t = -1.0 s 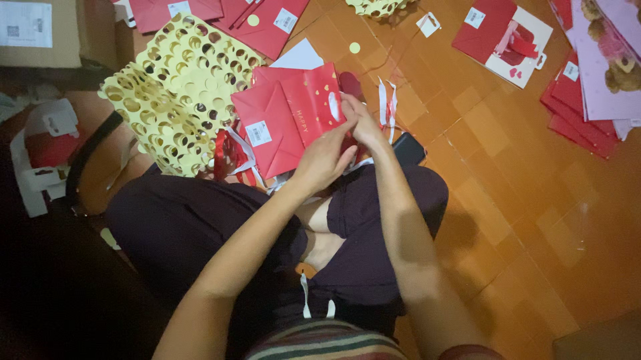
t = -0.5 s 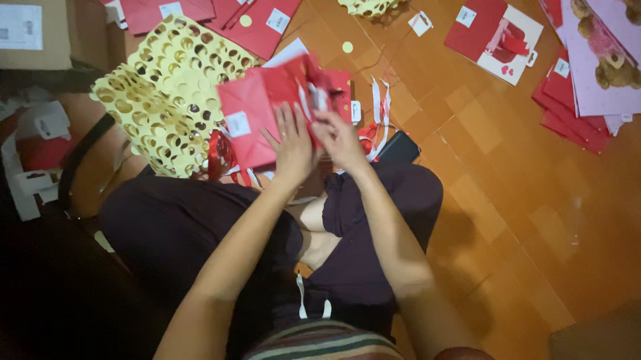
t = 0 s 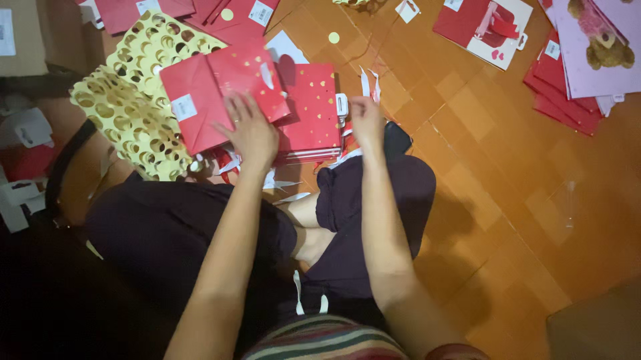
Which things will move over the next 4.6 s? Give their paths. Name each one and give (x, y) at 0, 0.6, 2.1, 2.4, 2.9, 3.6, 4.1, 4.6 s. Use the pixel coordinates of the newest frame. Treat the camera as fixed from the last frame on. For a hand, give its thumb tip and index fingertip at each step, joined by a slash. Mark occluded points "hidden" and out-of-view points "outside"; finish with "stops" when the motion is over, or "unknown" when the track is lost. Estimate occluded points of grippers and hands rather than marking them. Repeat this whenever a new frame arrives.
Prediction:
red gift bag with gold hearts: (224, 95) (211, 79) stops
red gift bag with gold hearts: (295, 112) (295, 112) (269, 116) (271, 116) (278, 118) (270, 104) stops
white ribbon: (366, 87) (366, 87) (366, 102) (360, 99) (424, 120) stops
red ribbon: hidden hidden hidden hidden hidden (343, 103) (341, 97) (320, 127)
left hand: (271, 124)/(246, 84) (344, 138)/(321, 103) (308, 119)/(303, 106) (317, 123)/(299, 93) (311, 123)/(302, 98) (303, 115)/(298, 100) (321, 110)/(325, 97) (316, 119)/(321, 133)
right hand: (355, 93)/(354, 88) (359, 65)/(367, 58) (354, 100)/(359, 103) (370, 89)/(372, 86) (346, 118)/(346, 110) (360, 85)/(365, 90) (360, 81)/(362, 84) (332, 121)/(332, 111)

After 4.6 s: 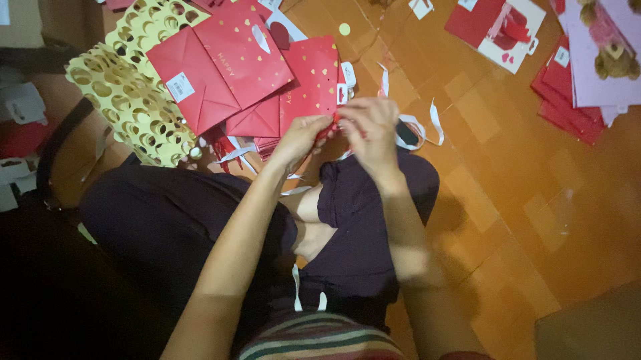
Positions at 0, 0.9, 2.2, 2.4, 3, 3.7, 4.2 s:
red ribbon: (333, 125) (330, 119) (326, 123) (326, 122) (304, 94) (318, 106) (317, 109)
left hand: (329, 116)/(333, 131) (337, 116)/(316, 99) (327, 98)/(326, 94) (328, 98)/(327, 97) (270, 58)/(275, 62) (323, 91)/(322, 86) (323, 94)/(313, 93)
right hand: (347, 119)/(347, 110) (334, 89)/(334, 91) (326, 104)/(327, 98) (326, 104)/(328, 98) (326, 110)/(324, 103) (329, 105)/(327, 75) (330, 97)/(320, 83)

